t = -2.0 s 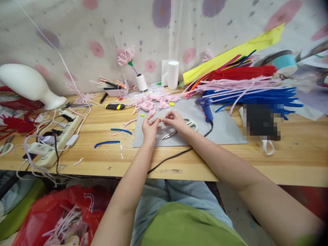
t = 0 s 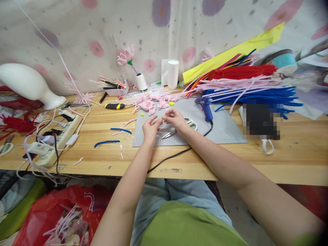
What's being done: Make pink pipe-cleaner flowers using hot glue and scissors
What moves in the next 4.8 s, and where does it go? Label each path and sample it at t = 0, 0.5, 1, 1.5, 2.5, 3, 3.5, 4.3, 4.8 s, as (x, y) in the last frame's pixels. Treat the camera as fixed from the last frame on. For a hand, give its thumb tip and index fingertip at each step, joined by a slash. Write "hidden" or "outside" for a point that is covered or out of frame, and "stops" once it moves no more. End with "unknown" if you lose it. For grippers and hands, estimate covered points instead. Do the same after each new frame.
left hand: (163, 119)/(158, 115) (163, 119)/(155, 115) (162, 118)/(156, 114) (158, 116)/(156, 114) (161, 118)/(149, 118) (160, 117)/(149, 119) (158, 114)/(153, 118) (159, 117)/(152, 117) (158, 117)/(147, 119)

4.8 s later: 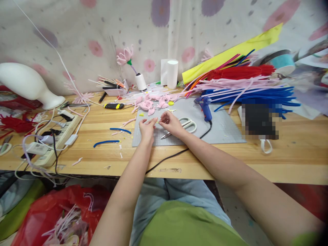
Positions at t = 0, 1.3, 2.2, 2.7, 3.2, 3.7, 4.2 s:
blue hot glue gun: (204, 105) (204, 105) (204, 105) (194, 108) (185, 110) (178, 118) (178, 118)
right hand: (159, 123)/(162, 119) (159, 121)/(164, 116) (172, 119)/(174, 115) unknown

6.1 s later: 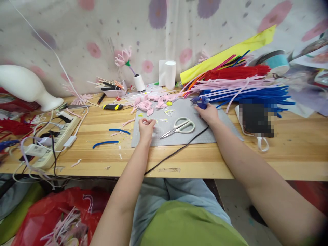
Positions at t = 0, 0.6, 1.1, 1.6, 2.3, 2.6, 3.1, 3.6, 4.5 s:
white-handled scissors: (176, 128) (176, 128) (176, 128) (176, 128) (176, 129) (176, 125) (174, 120) stops
small yellow stamen piece: (155, 120) (161, 119) (168, 119) (166, 120) (157, 119) (155, 119) stops
left hand: (155, 120)/(146, 119) (162, 118)/(153, 118) (168, 117)/(162, 117) (166, 118)/(165, 118) (157, 116)/(157, 117) (153, 116)/(153, 117) (152, 118)/(153, 119) stops
right hand: (195, 107)/(198, 108) (176, 120)/(180, 116) (169, 121)/(173, 114) (169, 123)/(172, 116) (183, 130)/(177, 127) (185, 128)/(179, 125) (173, 126)/(175, 118) stops

